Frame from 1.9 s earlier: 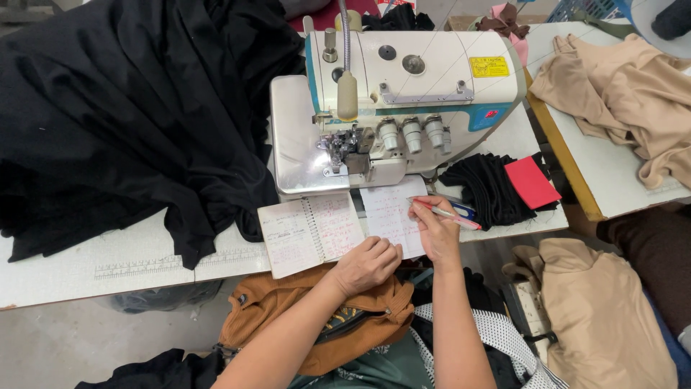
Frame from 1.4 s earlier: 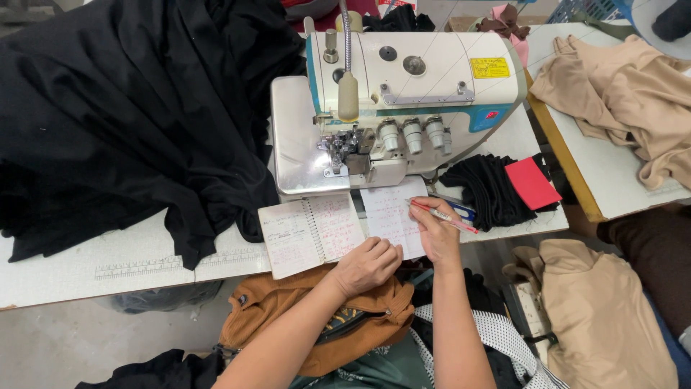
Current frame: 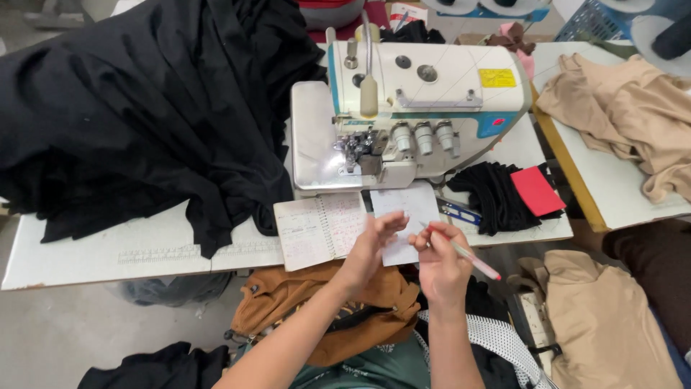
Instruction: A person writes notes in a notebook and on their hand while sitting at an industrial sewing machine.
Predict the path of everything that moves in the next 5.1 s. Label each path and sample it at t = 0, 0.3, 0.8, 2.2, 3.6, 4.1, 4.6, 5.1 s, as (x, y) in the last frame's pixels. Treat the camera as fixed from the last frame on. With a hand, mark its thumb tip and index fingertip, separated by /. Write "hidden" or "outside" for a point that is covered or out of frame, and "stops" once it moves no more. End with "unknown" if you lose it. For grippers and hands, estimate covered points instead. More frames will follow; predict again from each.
red and white pen: (460, 251) (409, 293) (386, 296) (386, 300) (386, 297) stops
left hand: (368, 218)/(405, 214) (327, 216)/(386, 218) (320, 220)/(376, 221) (324, 223)/(379, 223) stops
right hand: (434, 233)/(432, 225) (373, 276)/(367, 272) (350, 280)/(348, 278) stops

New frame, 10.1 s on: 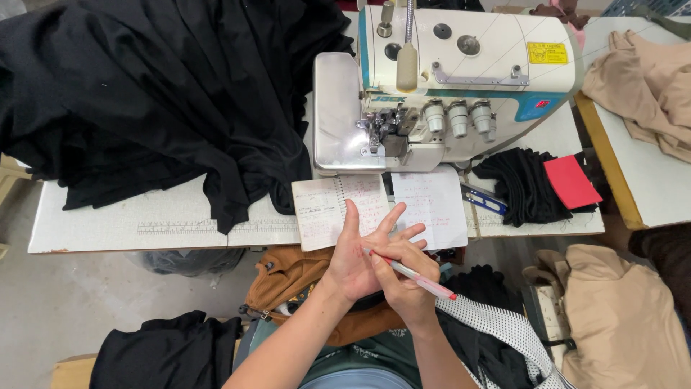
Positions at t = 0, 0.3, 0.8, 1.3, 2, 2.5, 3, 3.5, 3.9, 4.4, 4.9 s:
right hand: (374, 253)/(369, 248) (375, 254)/(372, 251) (376, 253)/(373, 253) (376, 254)/(369, 248) (378, 256)/(375, 255) (378, 254)/(376, 255) (376, 253)/(373, 253) (378, 258)/(376, 267) (379, 255)/(378, 264) (378, 258)/(377, 268) (375, 254)/(370, 253)

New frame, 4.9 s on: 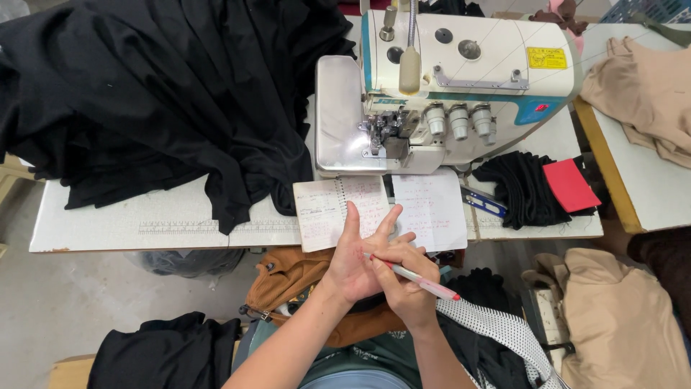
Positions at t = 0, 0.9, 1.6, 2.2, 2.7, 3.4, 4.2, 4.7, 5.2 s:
right hand: (376, 257)/(372, 256) (369, 261)/(366, 258) (375, 260)/(373, 262) (376, 264)/(375, 270) stops

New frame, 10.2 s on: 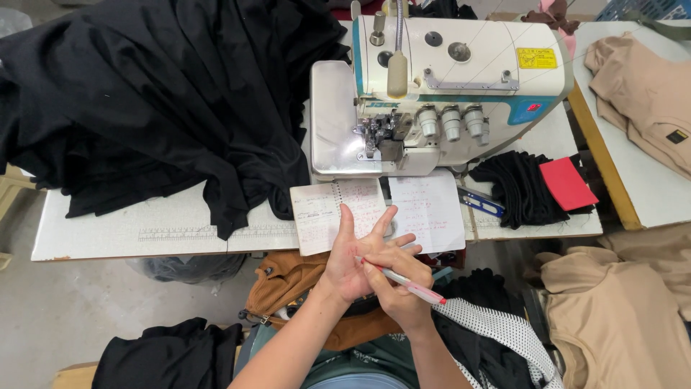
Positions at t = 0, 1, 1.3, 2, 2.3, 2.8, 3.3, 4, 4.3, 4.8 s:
right hand: (368, 262)/(365, 261) (372, 262)/(369, 265) (369, 263)/(365, 264) (371, 261)/(369, 264) (370, 261)/(368, 265) (371, 262)/(367, 264) (371, 263)/(368, 264) (374, 268)/(370, 272) (373, 273)/(371, 277) (372, 274)/(370, 278)

